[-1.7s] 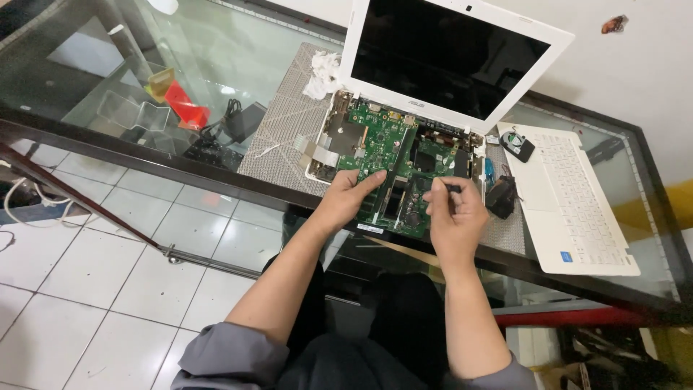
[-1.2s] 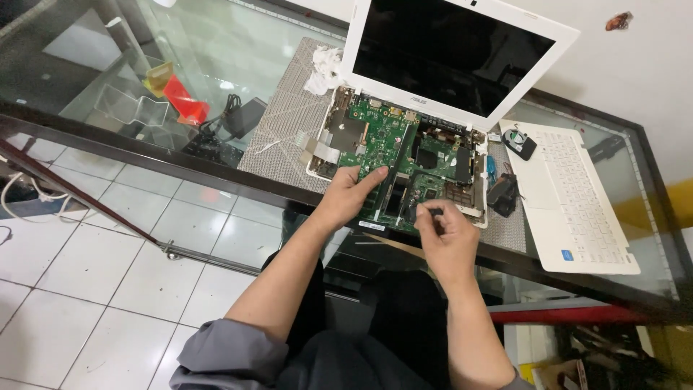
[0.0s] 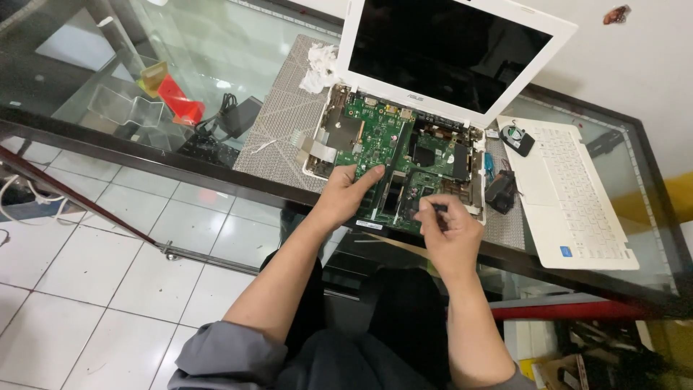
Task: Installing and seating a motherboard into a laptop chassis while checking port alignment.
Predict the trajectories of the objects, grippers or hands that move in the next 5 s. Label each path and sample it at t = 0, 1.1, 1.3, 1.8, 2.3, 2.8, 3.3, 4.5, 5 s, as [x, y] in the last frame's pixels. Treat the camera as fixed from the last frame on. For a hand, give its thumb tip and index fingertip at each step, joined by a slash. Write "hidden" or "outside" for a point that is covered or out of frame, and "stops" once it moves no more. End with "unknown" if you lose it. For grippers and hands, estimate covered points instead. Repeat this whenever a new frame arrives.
small black brush: [436, 207] [454, 193] [445, 188] [461, 198] [447, 207] [446, 213] [442, 207] [428, 231] [460, 227]
right hand: [426, 204]/[422, 203] [444, 188]/[441, 187] [434, 183]/[433, 180] [449, 192]/[448, 188] [433, 201]/[429, 202] [433, 204]/[430, 204] [431, 199]/[424, 199] [414, 221]/[410, 223] [447, 218]/[444, 216]

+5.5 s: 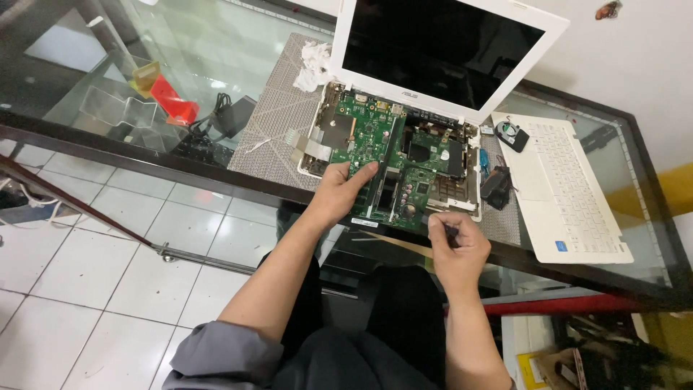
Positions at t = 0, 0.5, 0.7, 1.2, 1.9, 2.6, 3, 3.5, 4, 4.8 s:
small black brush: [447, 229] [458, 214] [450, 215] [452, 213] [448, 207] [474, 192] [471, 195] stops
right hand: [432, 218]/[432, 217] [446, 202]/[444, 199] [434, 204]/[433, 202] [439, 201]/[436, 201] [433, 196]/[432, 192] [481, 192]/[481, 190] [477, 192]/[476, 191] stops

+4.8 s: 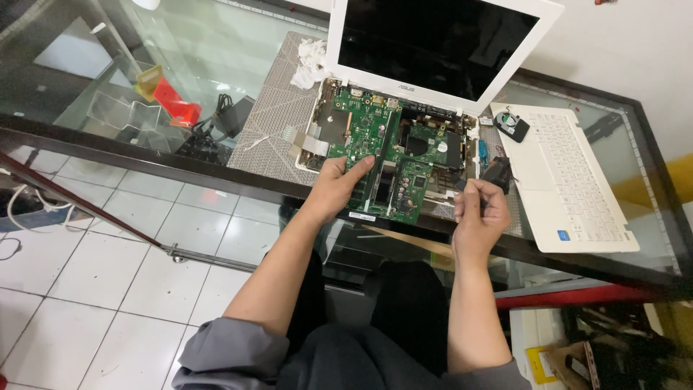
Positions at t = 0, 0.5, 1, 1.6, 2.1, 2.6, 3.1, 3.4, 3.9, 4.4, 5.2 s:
small black brush: [463, 186] [463, 186] [462, 186] [461, 186] [461, 187] [461, 187] [460, 186] [461, 187] [464, 186] [435, 185] [428, 199]
right hand: [470, 185]/[469, 182] [470, 186]/[469, 183] [468, 186]/[467, 183] [468, 186]/[466, 184] [468, 186]/[466, 184] [468, 186]/[466, 184] [466, 186]/[465, 183] [466, 186]/[465, 183] [471, 185]/[469, 181] [426, 174]/[424, 168] [416, 190]/[411, 186]

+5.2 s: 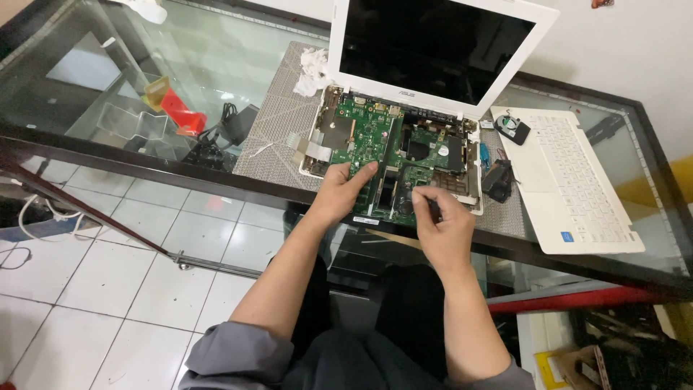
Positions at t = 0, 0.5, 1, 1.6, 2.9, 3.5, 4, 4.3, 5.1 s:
small black brush: [430, 203] [437, 215] [459, 192] [453, 193] [451, 194] [451, 194] [434, 191] [435, 188] [475, 197]
right hand: [417, 193]/[413, 190] [419, 202]/[414, 203] [470, 192]/[466, 189] [464, 193]/[460, 190] [461, 194]/[458, 191] [461, 195]/[459, 191] [428, 189]/[432, 183] [426, 183]/[429, 180] [469, 185]/[469, 182]

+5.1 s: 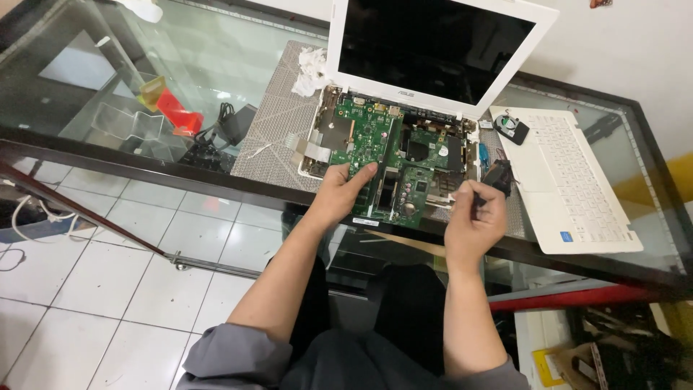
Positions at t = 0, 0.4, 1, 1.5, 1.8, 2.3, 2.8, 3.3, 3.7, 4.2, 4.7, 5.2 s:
small black brush: [475, 198] [470, 181] [467, 186] [466, 187] [468, 186] [421, 189] [418, 202] [412, 217] [416, 211] [413, 195] [393, 213] [396, 212]
left hand: [373, 168]/[359, 192] [373, 166]/[356, 192] [372, 170]/[367, 189] [384, 196]/[375, 184] [382, 192]/[373, 185] [376, 187]/[371, 189] [377, 188]/[372, 188] [383, 183]/[366, 192] [378, 182]/[367, 192] [373, 167]/[363, 193] stops
right hand: [469, 186]/[469, 183] [477, 186]/[478, 183] [472, 188]/[473, 185] [471, 189]/[472, 186] [476, 190]/[476, 185] [414, 185]/[409, 177] [411, 195]/[406, 192] [401, 211]/[396, 208] [405, 202]/[400, 199] [404, 190]/[404, 185] [383, 211]/[383, 207] [384, 208]/[384, 204]

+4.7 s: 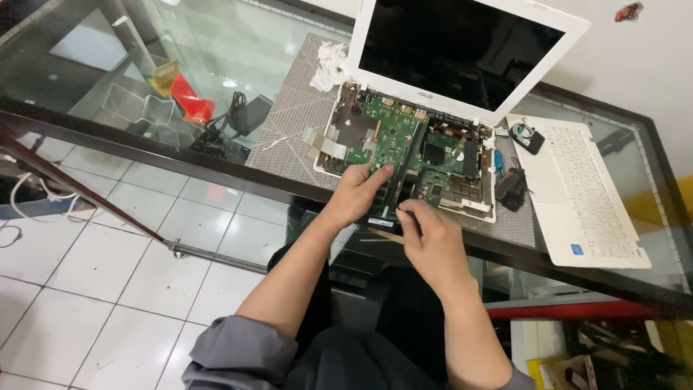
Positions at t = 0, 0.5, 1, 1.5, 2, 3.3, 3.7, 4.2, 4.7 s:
small black brush: [409, 214] [413, 214] [420, 229] [422, 231] [436, 227] [445, 227] [441, 236] stops
right hand: [400, 212]/[399, 208] [401, 210]/[401, 205] [406, 225]/[408, 220] [410, 226]/[409, 223] [428, 223]/[425, 216] [438, 222]/[435, 215] [432, 228]/[429, 222] stops

